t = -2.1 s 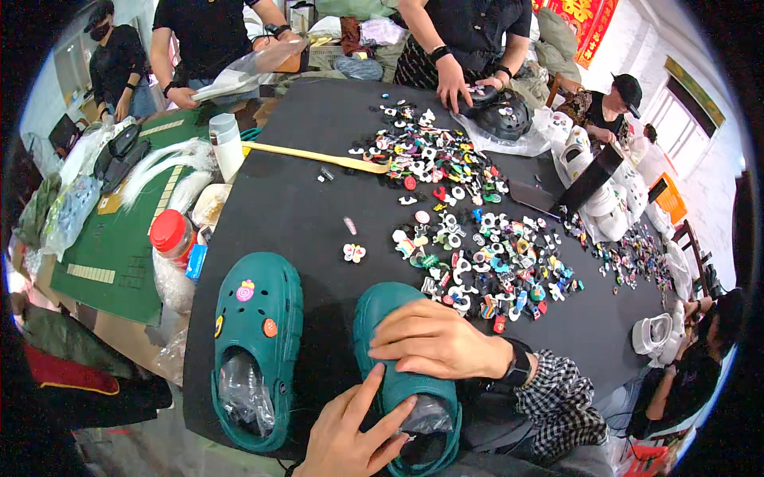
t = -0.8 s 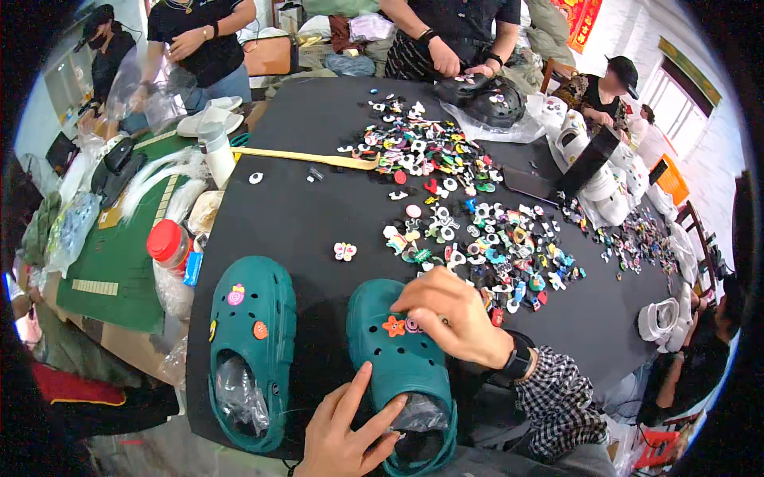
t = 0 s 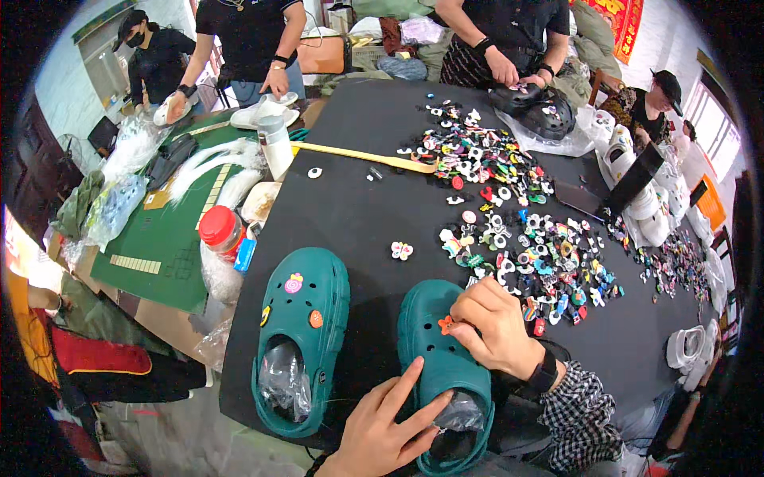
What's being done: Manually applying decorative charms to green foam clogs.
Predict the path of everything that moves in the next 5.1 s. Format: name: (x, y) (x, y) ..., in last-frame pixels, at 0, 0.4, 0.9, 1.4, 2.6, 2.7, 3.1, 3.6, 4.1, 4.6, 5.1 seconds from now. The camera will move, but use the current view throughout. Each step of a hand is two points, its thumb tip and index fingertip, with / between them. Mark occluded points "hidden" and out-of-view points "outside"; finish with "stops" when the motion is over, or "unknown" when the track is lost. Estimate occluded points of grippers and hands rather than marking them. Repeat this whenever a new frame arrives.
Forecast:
round green and white charm: hidden hidden hidden hidden (528, 198) (529, 199) (533, 214) (538, 231) (510, 275) (475, 336) (470, 337)
right hand: (445, 328)/(461, 319) (436, 329)/(462, 320) (433, 333)/(459, 329) (501, 250)/(517, 259) (537, 200)/(528, 194) (534, 198)/(527, 194) (538, 212)/(532, 209) (545, 227)/(537, 224) (517, 273)/(502, 273) (479, 334)/(471, 333) (472, 338)/(465, 338)

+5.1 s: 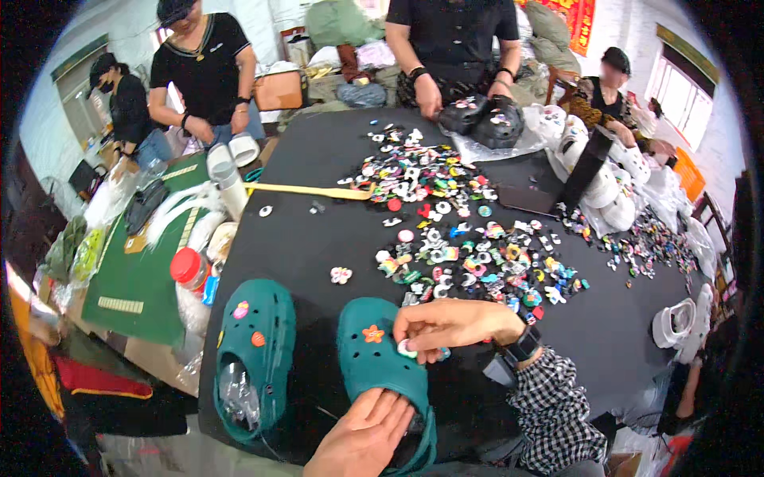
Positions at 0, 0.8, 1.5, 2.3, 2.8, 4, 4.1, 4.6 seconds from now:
green foam clog with orange starfish charm: (382, 372) (346, 346) stops
round green and white charm: (407, 348) (374, 345) (361, 337) (371, 337) (369, 337) (394, 314) (399, 309) hidden
left hand: (385, 426)/(389, 385) (334, 415)/(336, 385) (337, 402)/(335, 389) (322, 427)/(321, 405) (377, 411)/(356, 378) (324, 386)/(339, 340) (322, 388)/(337, 341) (308, 392)/(331, 342)
right hand: (406, 348)/(405, 349) (374, 347)/(374, 342) (365, 340)/(351, 327) (375, 340)/(366, 327) (374, 337)/(364, 321) (395, 321)/(398, 314) (404, 312)/(408, 305) (471, 258)/(469, 254)

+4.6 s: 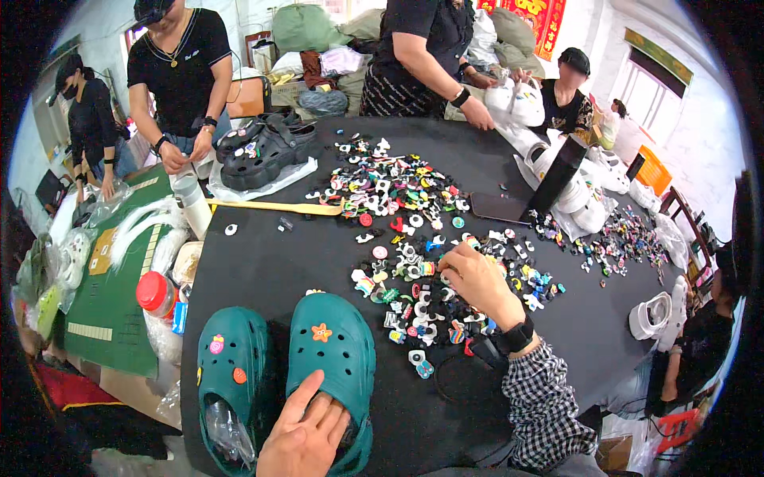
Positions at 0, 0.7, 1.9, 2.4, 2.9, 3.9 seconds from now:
right hand: (445, 272)/(443, 267) (430, 247)/(421, 236) (434, 219)/(428, 218) (427, 222)/(416, 218) (424, 201)/(417, 199) (429, 211)/(425, 212)

